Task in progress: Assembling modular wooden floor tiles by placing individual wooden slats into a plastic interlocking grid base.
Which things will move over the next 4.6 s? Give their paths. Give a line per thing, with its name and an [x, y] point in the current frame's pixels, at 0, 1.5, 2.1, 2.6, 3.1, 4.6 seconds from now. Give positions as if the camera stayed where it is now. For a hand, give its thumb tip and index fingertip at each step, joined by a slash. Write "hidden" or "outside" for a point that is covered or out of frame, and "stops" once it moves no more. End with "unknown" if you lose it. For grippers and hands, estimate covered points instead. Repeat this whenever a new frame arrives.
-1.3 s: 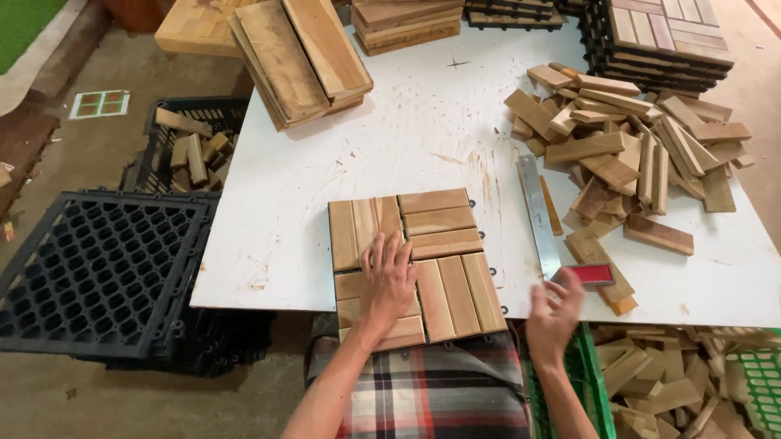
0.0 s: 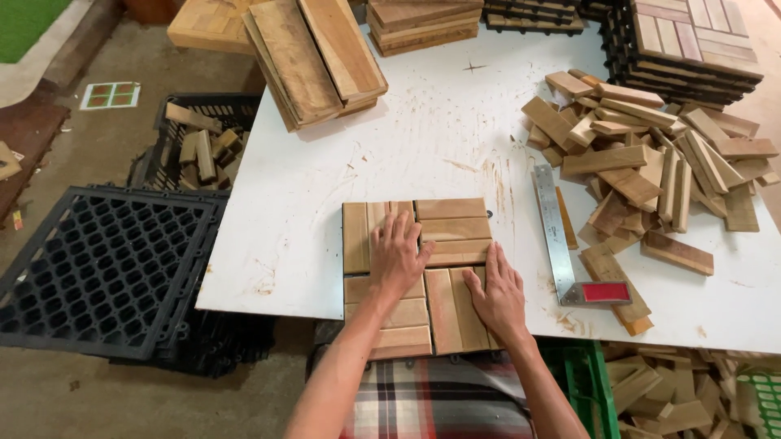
wooden parquet deck tile: [419, 277] [423, 274] [423, 274] [416, 275] [419, 261] [445, 236]
left hand: [435, 244]/[418, 227] [411, 302]/[393, 268] [438, 334]/[433, 296] [392, 372]/[370, 303] [416, 394]/[393, 352] [361, 226]/[343, 203]
right hand: [465, 270]/[490, 244] [477, 268]/[499, 241] [499, 294]/[504, 264] [489, 339]/[501, 287] [519, 304]/[553, 271] [445, 348]/[500, 288]

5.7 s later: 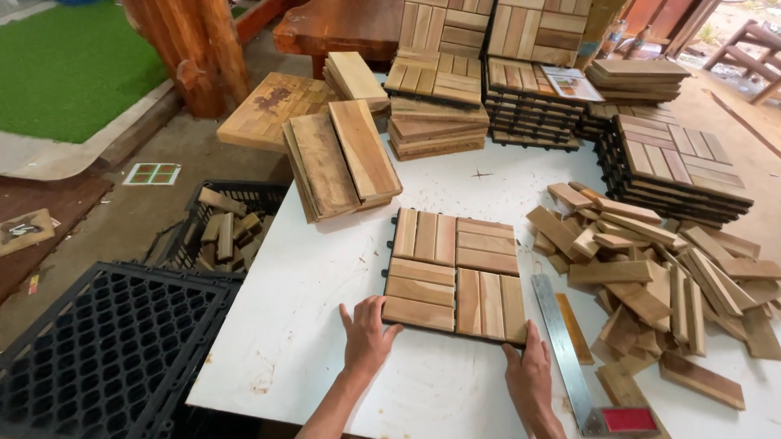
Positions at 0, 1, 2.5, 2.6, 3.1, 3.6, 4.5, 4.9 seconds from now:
wooden parquet deck tile: [455, 271] [458, 208] [458, 203] [458, 204] [458, 214] stops
black plastic grid base: [110, 354] [110, 354] [110, 354] [110, 354] [110, 354] [110, 354] [110, 354] [90, 338]
left hand: [399, 328]/[386, 303] [412, 255]/[395, 232] [411, 249]/[395, 228] [412, 248]/[393, 226] [405, 339]/[393, 310] [314, 429]/[301, 394] outside [72, 434]/outside
right hand: [508, 347]/[530, 321] [505, 267]/[518, 247] [505, 263]/[517, 242] [505, 265]/[520, 243] [480, 313]/[498, 288] [340, 396]/[366, 356] outside/[186, 434] outside/[190, 432]

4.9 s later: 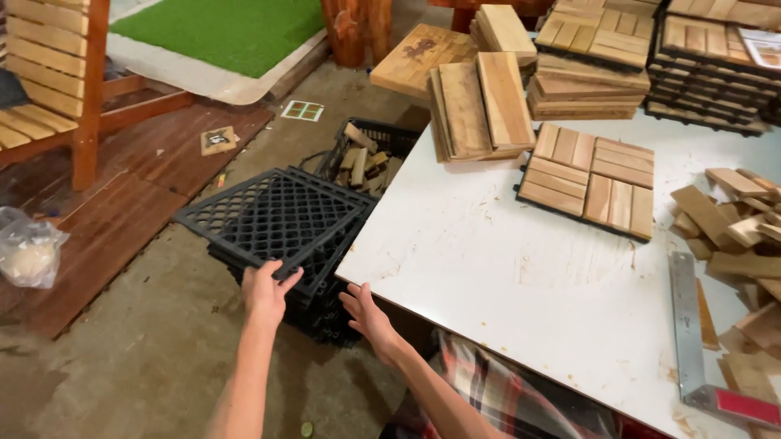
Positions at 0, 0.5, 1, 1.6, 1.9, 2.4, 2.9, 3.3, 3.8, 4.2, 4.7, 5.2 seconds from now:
black plastic grid base: [271, 217] [392, 258] [529, 324] [539, 308] [532, 303] [522, 341] [526, 325] [527, 307] [522, 306] [517, 293] stops
metal try square with red handle: [692, 362] [692, 362] [692, 362] [692, 362] [692, 362] [692, 362] [692, 362] [692, 362] [692, 362] [660, 363] [640, 373] outside
left hand: [279, 262]/[268, 268] [423, 345]/[423, 326] [482, 340]/[461, 301] [482, 293]/[476, 271] [465, 299]/[478, 276] [515, 380]/[508, 346] [525, 367]/[515, 321] [531, 346]/[518, 305] [529, 340]/[519, 304] [527, 336]/[518, 299] stops
right hand: [363, 286]/[348, 283] [464, 278]/[469, 267] [619, 363]/[629, 349] [617, 369]/[630, 360] [640, 355]/[654, 340] [646, 366]/[657, 349] [637, 366]/[640, 351] [633, 365]/[636, 351] [625, 364]/[627, 351] [647, 377]/[691, 368] [638, 377]/[669, 370] outside

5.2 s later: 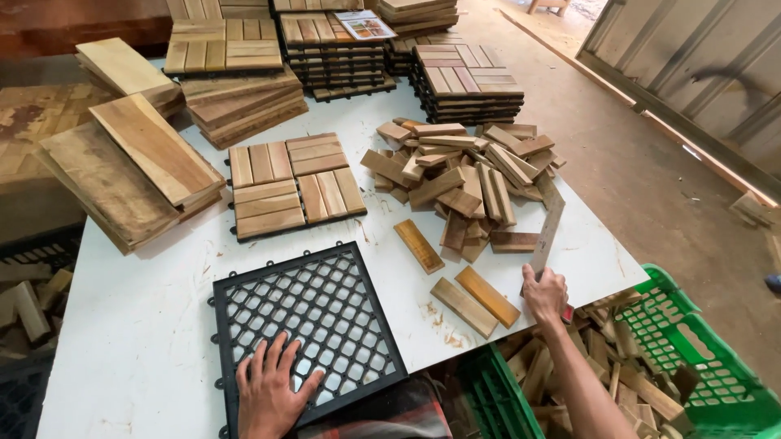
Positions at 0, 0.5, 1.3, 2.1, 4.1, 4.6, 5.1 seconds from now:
metal try square with red handle: [541, 256] [542, 273] stops
light tan wooden slat: hidden hidden [442, 208] [419, 261] [428, 304] [422, 302] [374, 325]
dark reddish-brown wooden slat: [454, 230] [454, 230] [454, 230] [448, 278] [445, 287] [437, 278] [411, 272]
plain brown wooden slat: [436, 188] [436, 188] [436, 188] [394, 249] [381, 256] stops
olive-brown wooden slat: [464, 307] [464, 307] [464, 307] [464, 307] [470, 406] [481, 279] [486, 287]
bunch of pale wooden slats: [494, 194] [491, 182] [486, 181] [474, 222] [465, 234] stops
left hand: [319, 373]/[297, 343] [321, 365]/[294, 344] [449, 187]/[426, 211] [441, 269]/[433, 277] [422, 305]/[409, 287] [416, 297]/[418, 294] [373, 343]/[394, 340]
right hand: [528, 263]/[536, 282] [481, 186]/[509, 180] [469, 195]/[508, 180] [456, 247]/[492, 218] [464, 420]/[469, 404] [442, 301]/[453, 274] [395, 303]/[399, 267]

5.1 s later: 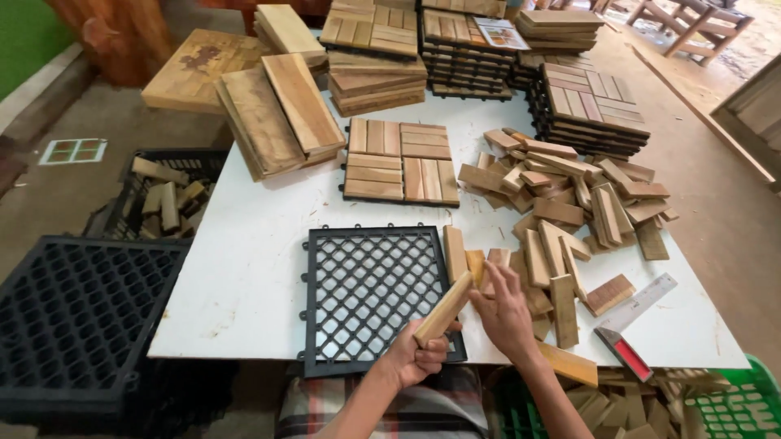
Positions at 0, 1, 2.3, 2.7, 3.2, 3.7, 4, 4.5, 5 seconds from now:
light tan wooden slat: [443, 309] [325, 359] [340, 338] [333, 343] [329, 333] stops
dark reddish-brown wooden slat: [494, 271] [466, 270] [457, 272] [355, 303] [325, 312] [319, 314] [331, 308] [336, 305] [336, 305]
orange wooden slat: [476, 265] [476, 265] [476, 265] [476, 265] [476, 265] [476, 265] [476, 265] [481, 272] [442, 285]
left hand: [438, 324]/[459, 328] [307, 362]/[302, 336] [336, 357]/[329, 325] [331, 325]/[315, 296] [318, 323]/[314, 301] [338, 354]/[320, 304] [331, 360]/[326, 311] [336, 356]/[326, 311] [356, 343]/[357, 309]
right hand: [473, 293]/[484, 263] [375, 367]/[376, 336] [502, 288]/[494, 277] [410, 288]/[399, 279] [360, 315]/[367, 297] [341, 339]/[357, 299] [330, 357]/[331, 319] [472, 297]/[490, 278] [452, 319]/[454, 287]

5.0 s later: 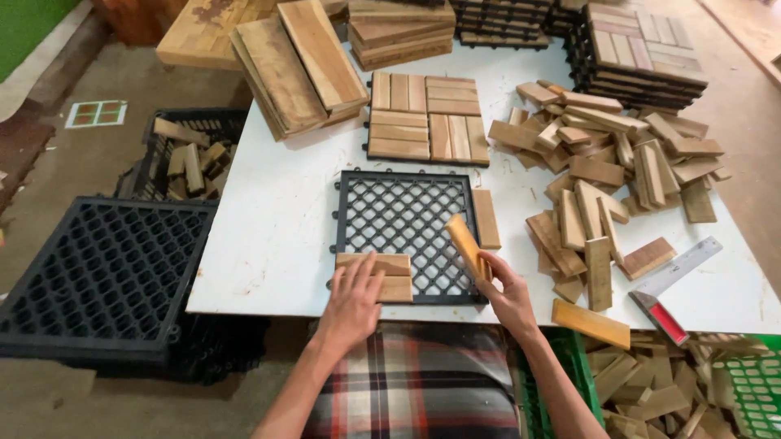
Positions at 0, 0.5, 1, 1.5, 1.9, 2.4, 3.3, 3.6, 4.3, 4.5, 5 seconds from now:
orange wooden slat: [469, 249] [442, 290] stops
plain brown wooden slat: [486, 218] [486, 218] [486, 218] [486, 218] [488, 216] [447, 253] [443, 269] stops
brown grained wooden slat: [555, 244] [555, 244] [555, 244] [555, 244] [555, 244] [555, 244] [555, 244] [555, 244] [555, 244] [553, 235] [519, 244]
left hand: [382, 304]/[382, 272] [421, 309]/[409, 265] [421, 311]/[415, 278] [415, 310]/[408, 281] [418, 311]/[410, 283] [425, 306]/[401, 253] [416, 308]/[409, 266] stops
right hand: [479, 283]/[482, 251] [464, 305]/[455, 289] [472, 315]/[472, 286] [433, 329]/[446, 283] [475, 245]/[489, 225] [471, 280]/[466, 258] [407, 300]/[413, 270] [442, 304]/[453, 263] [466, 290]/[481, 258] [541, 267]/[556, 240] [546, 254]/[540, 251]

